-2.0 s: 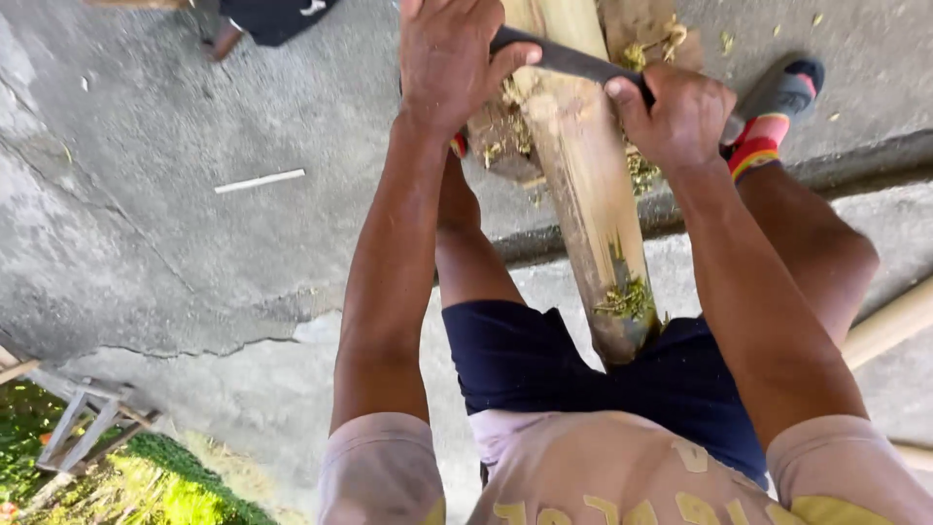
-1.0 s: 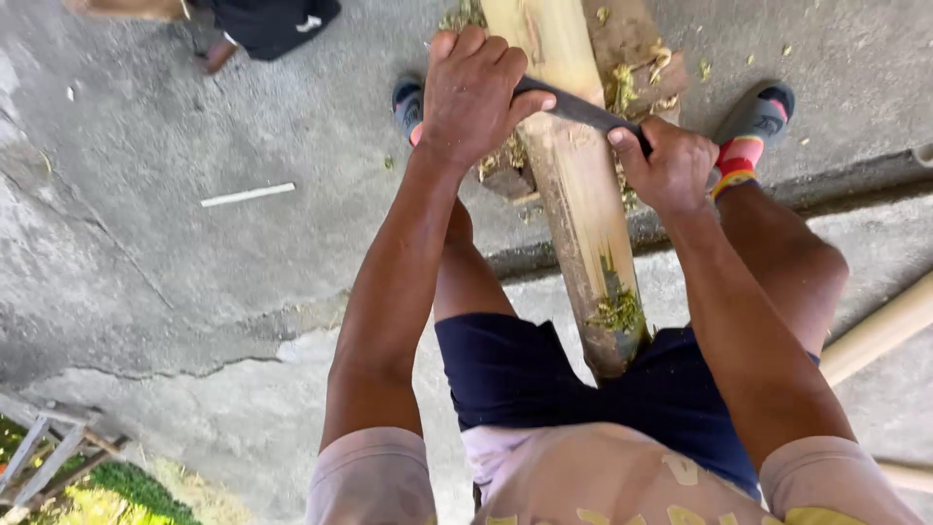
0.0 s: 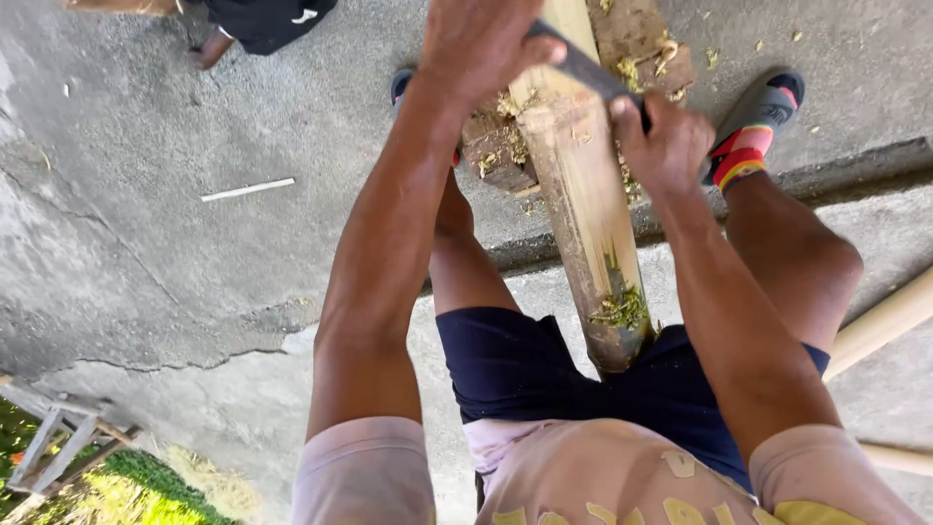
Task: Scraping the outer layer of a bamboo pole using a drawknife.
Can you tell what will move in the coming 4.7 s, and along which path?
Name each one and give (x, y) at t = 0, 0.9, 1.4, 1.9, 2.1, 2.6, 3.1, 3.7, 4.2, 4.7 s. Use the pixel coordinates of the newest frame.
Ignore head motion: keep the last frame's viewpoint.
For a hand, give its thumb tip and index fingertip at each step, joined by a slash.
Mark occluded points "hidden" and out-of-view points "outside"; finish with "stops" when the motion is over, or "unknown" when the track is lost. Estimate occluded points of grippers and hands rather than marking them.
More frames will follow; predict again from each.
long dark metal knife: (595, 76) (590, 74) (587, 83) (583, 95) (581, 72) (575, 59) (593, 166) (592, 88) (589, 69) (593, 66)
left hand: (565, 55)/(530, 18) (561, 64)/(518, 27) (549, 81)/(508, 55) (549, 75)/(500, 53) (540, 72)/(496, 45) (529, 64)/(491, 33) (558, 156)/(518, 137) (549, 76)/(508, 46) (547, 60)/(504, 37) unknown
right hand: (614, 99)/(640, 124) (613, 104)/(642, 121) (609, 109)/(639, 127) (612, 107)/(648, 124) (612, 95)/(648, 122) (618, 89)/(649, 116) (621, 173)/(657, 185) (632, 94)/(667, 118) (624, 88)/(661, 114) (626, 92)/(659, 118)

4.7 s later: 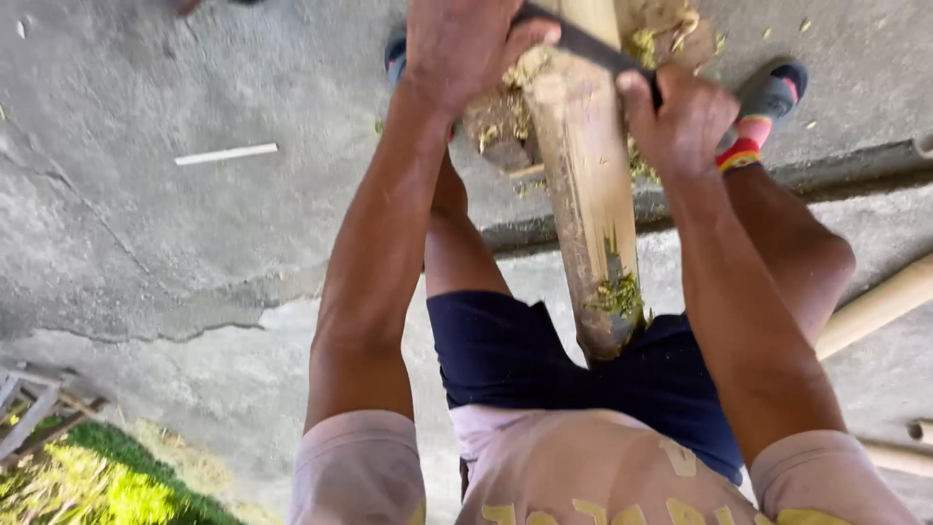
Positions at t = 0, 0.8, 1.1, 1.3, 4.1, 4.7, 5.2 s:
long dark metal knife: (599, 52) (598, 68) (593, 124) (595, 111) (613, 77) (607, 144) (600, 142)
right hand: (630, 82)/(661, 111) (621, 88)/(653, 110) (631, 125)/(663, 147) (627, 114)/(658, 141) (623, 115)/(653, 144) (657, 153)/(692, 170) (637, 155)/(683, 156)

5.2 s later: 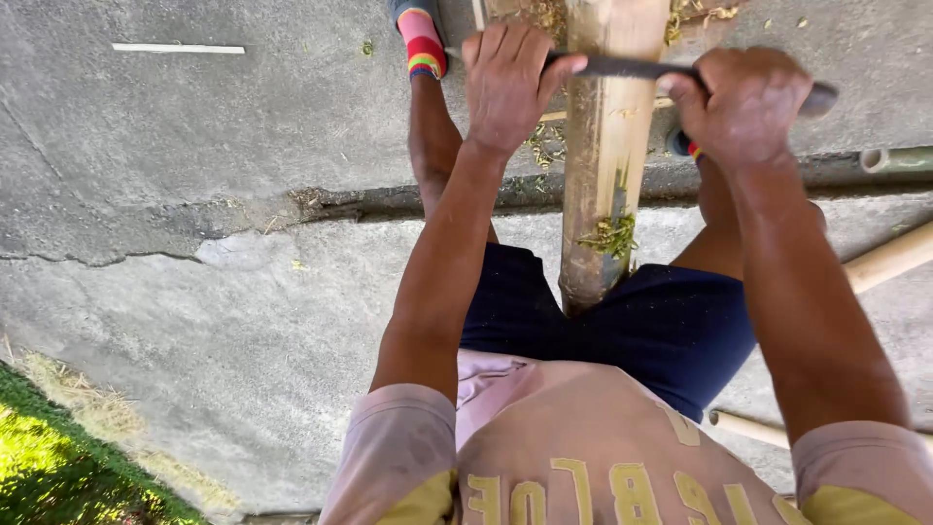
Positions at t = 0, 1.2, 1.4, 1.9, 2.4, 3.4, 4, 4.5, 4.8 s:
long dark metal knife: (641, 69) (642, 9) (629, 53) (622, 207) (651, 23) (624, 129) (626, 190) (639, 72) (623, 177)
right hand: (675, 90)/(713, 101) (659, 32)/(721, 45) (660, 70)/(710, 82) (633, 214)/(676, 225) (664, 53)/(716, 63) (627, 140)/(675, 149) (621, 196)/(667, 207) (640, 84)/(675, 106) (626, 182)/(667, 192)

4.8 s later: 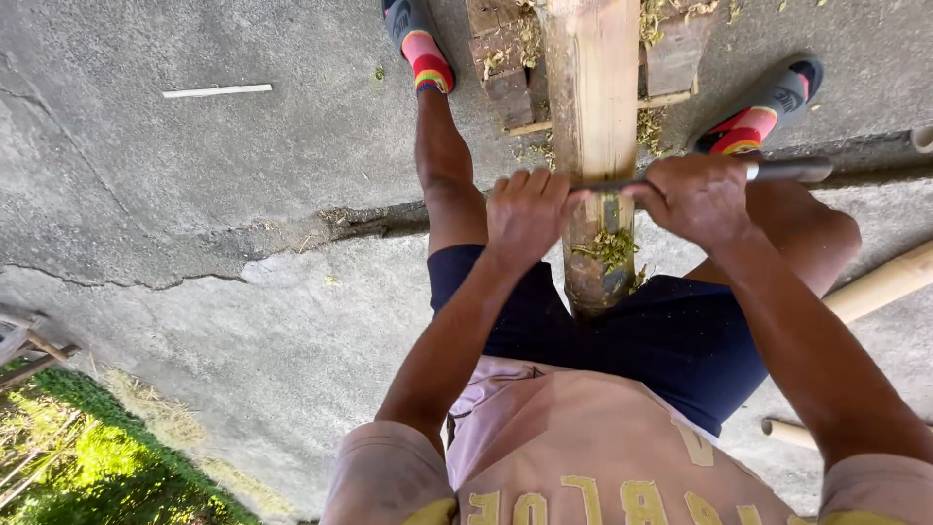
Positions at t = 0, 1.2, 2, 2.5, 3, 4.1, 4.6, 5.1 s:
long dark metal knife: (620, 185) (621, 108) (613, 117) (616, 233) (608, 204) (612, 122) (613, 106) (611, 228)
left hand: (590, 191)/(557, 188) (579, 131)/(545, 132) (587, 136)/(549, 140) (594, 236)/(560, 240) (585, 207)/(551, 210) (586, 127)/(550, 127) (585, 123)/(549, 124) (591, 225)/(557, 233)
right hand: (623, 190)/(667, 197) (622, 130)/(664, 141) (619, 132)/(666, 142) (622, 236)/(660, 238) (615, 208)/(654, 213) (619, 131)/(660, 139) (619, 126)/(659, 138) (620, 230)/(652, 231)

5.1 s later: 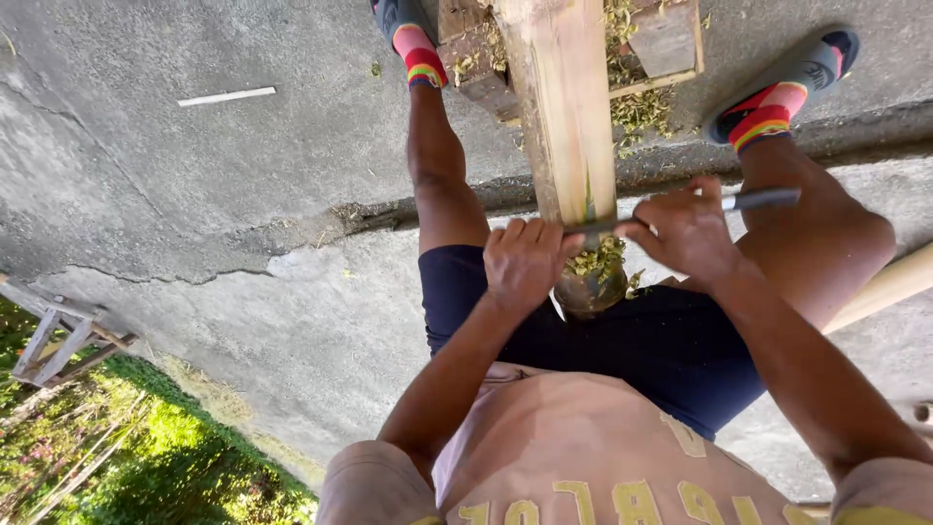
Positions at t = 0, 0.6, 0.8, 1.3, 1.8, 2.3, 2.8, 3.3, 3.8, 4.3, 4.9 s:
long dark metal knife: (606, 226) (598, 118) (594, 93) (604, 125) (603, 198) (612, 213) (599, 185) (598, 201) (597, 132) (599, 156) (597, 167)
left hand: (582, 226)/(549, 234) (570, 137)/(536, 141) (567, 123)/(531, 127) (581, 150)/(542, 152) (579, 207)/(548, 212) (587, 219)/(551, 224) (569, 196)/(533, 205) (571, 217)/(535, 224) (567, 148)/(533, 147) (570, 173)/(534, 176) (565, 188)/(532, 195)
right hand: (617, 227)/(653, 226) (605, 131)/(653, 134) (609, 120)/(651, 121) (615, 143)/(660, 151) (612, 203)/(650, 202) (617, 217)/(654, 219) (604, 189)/(645, 197) (604, 208)/(641, 212) (602, 144)/(651, 152) (602, 167)/(646, 165) (602, 176)/(644, 180)

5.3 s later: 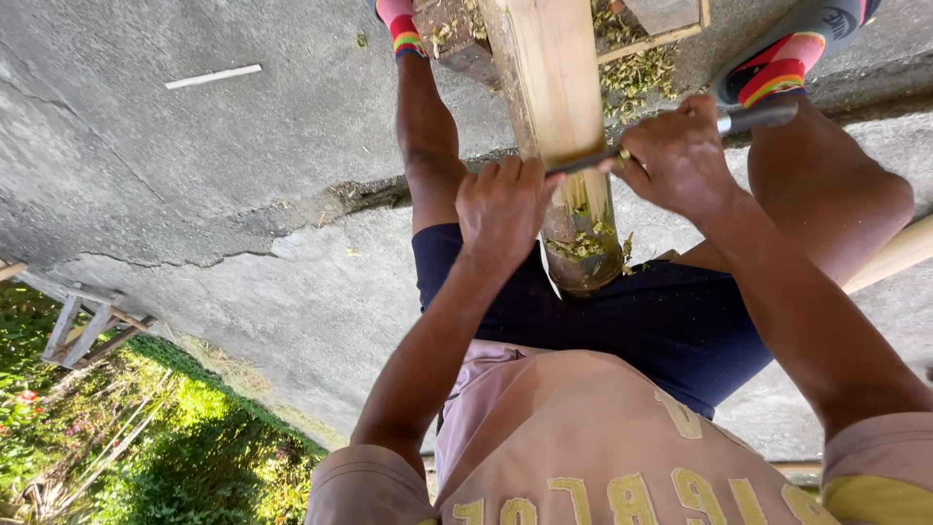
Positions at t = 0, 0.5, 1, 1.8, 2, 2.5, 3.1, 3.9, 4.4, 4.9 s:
long dark metal knife: (592, 160) (580, 24) outside (622, 191) (616, 65) outside (624, 203) outside outside outside
left hand: (562, 175)/(526, 189) (546, 38)/(507, 26) (538, 6)/outside (590, 203)/(558, 194) (578, 89)/(540, 73) (581, 13)/(569, 13) (592, 221)/(561, 217) outside unknown
right hand: (601, 161)/(639, 168) (613, 36)/(647, 37) (612, 4)/outside (628, 193)/(679, 196) (639, 68)/(699, 87) (663, 12)/(684, 2) (633, 208)/(681, 211) outside unknown

